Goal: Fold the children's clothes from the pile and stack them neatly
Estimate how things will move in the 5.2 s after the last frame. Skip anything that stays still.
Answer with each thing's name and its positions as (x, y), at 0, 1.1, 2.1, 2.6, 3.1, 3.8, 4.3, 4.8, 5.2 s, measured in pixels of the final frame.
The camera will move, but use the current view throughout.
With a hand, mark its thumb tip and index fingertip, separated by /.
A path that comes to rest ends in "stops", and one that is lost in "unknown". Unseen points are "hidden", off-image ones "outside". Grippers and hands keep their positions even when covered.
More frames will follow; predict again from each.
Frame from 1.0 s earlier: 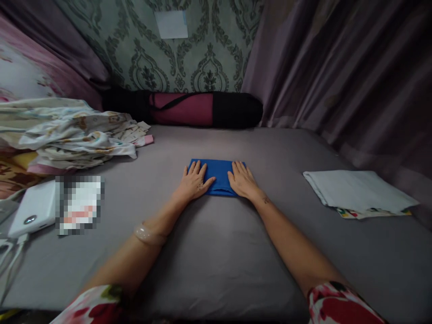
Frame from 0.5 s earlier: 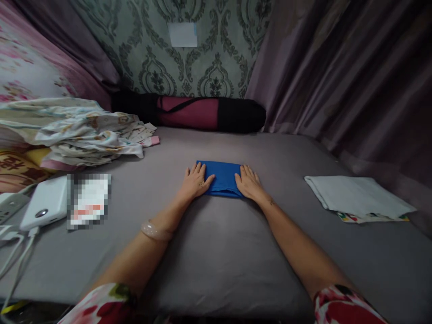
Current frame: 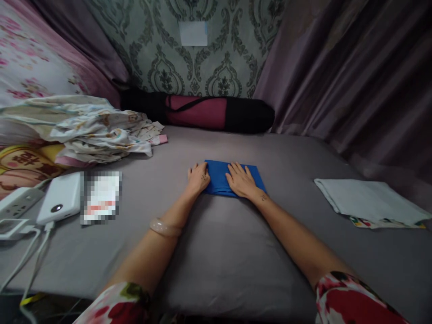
folded blue garment: (229, 179) (229, 179) (229, 179) (229, 179) (229, 179) (234, 181) (233, 181) (234, 182) (268, 186)
left hand: (206, 170)/(208, 164) (190, 165)/(193, 157) (223, 177)/(222, 167) (223, 175)/(219, 164) (218, 170)/(211, 160) (214, 171)/(205, 166) (209, 173)/(203, 176) unknown
right hand: (226, 174)/(228, 166) (199, 170)/(202, 161) (226, 177)/(224, 167) (233, 174)/(234, 165) (242, 171)/(248, 164) (256, 171)/(250, 168) (258, 179)/(259, 180) (251, 182)/(252, 180) (285, 182)/(286, 170)

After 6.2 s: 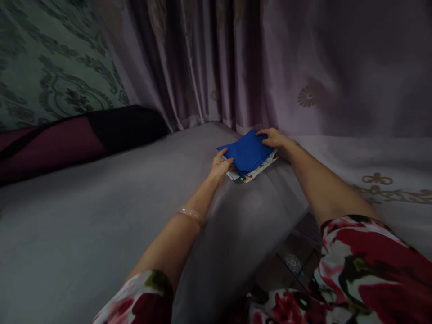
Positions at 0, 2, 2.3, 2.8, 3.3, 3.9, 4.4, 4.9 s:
folded blue garment: (246, 152) (210, 156) stops
left hand: (233, 160)/(228, 148) (50, 256)/(51, 242) (44, 259)/(47, 246) (31, 263)/(46, 249) outside outside outside outside

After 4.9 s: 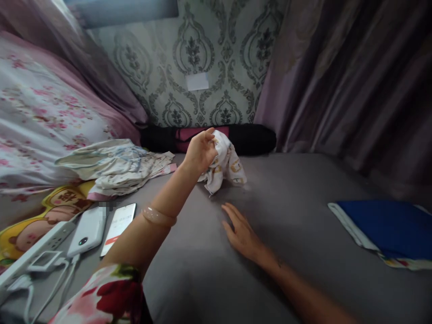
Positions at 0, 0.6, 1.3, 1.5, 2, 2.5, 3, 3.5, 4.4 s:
white lion-print child's shirt: (223, 164) (251, 176) (264, 187) (258, 180) (256, 186) (231, 172) (245, 209) (238, 214) (241, 218)
left hand: (213, 137)/(216, 126) (244, 155)/(248, 140) (229, 170)/(227, 160) (232, 168)/(234, 156) (252, 167)/(253, 152) (218, 151)/(217, 136) (221, 180)/(225, 180) (220, 188)/(218, 187) (223, 195)/(232, 186)
right hand: (226, 223)/(221, 206) (268, 187)/(272, 182) (306, 169)/(305, 167) (291, 176)/(297, 161) (226, 216)/(223, 196) (241, 197)/(233, 189) (277, 197)/(267, 183) (273, 206)/(264, 205) (270, 217)/(261, 212)

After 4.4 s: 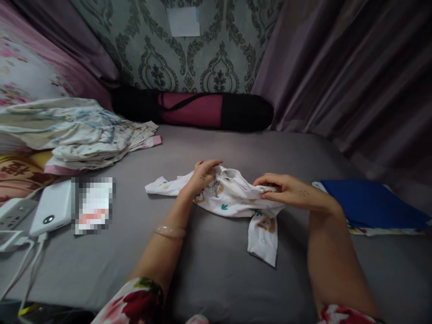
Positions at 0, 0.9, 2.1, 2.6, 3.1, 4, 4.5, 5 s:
white lion-print child's shirt: (231, 195) (223, 188) (235, 147) (237, 153) (256, 188) (226, 215) (225, 198) (225, 183)
left hand: (213, 172)/(223, 163) (197, 140)/(192, 140) (194, 93)/(193, 93) (190, 102)/(194, 100) (158, 104)/(163, 86) (198, 165)/(198, 165) (201, 153)/(200, 154) (203, 145)/(203, 147)
right hand: (262, 196)/(252, 190) (271, 167)/(269, 165) (286, 98)/(285, 107) (278, 109)/(275, 110) (344, 133)/(334, 125) (248, 172)/(251, 173) (244, 161)/(247, 163) (244, 151)/(245, 151)

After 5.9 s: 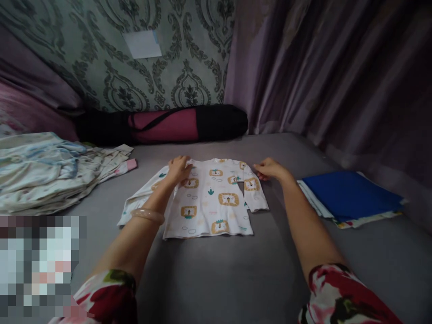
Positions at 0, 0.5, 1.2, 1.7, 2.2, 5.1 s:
left hand: (190, 165)/(190, 159) (234, 170)/(236, 168) (236, 172)/(236, 165) stops
right hand: (250, 166)/(256, 173) (253, 188)/(260, 187) (282, 171)/(287, 166) (290, 168)/(280, 167) (263, 165)/(262, 160) (178, 172)/(177, 166)

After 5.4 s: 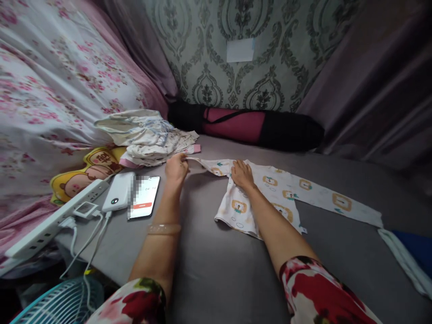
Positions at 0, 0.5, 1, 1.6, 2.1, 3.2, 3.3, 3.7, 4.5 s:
left hand: (184, 163)/(188, 159) (177, 160)/(175, 160) (180, 154)/(179, 158) (176, 155)/(175, 154) (228, 169)/(227, 163) (194, 164)/(190, 168) (194, 165)/(190, 168) (192, 176)/(191, 170) (229, 227)/(228, 199)
right hand: (233, 168)/(233, 162) (234, 168)/(234, 162) (230, 168)/(230, 161) (230, 168)/(230, 161) (231, 169)/(230, 161) (241, 165)/(240, 159) (254, 171)/(251, 164) (308, 216)/(301, 213) (295, 260)/(286, 241)

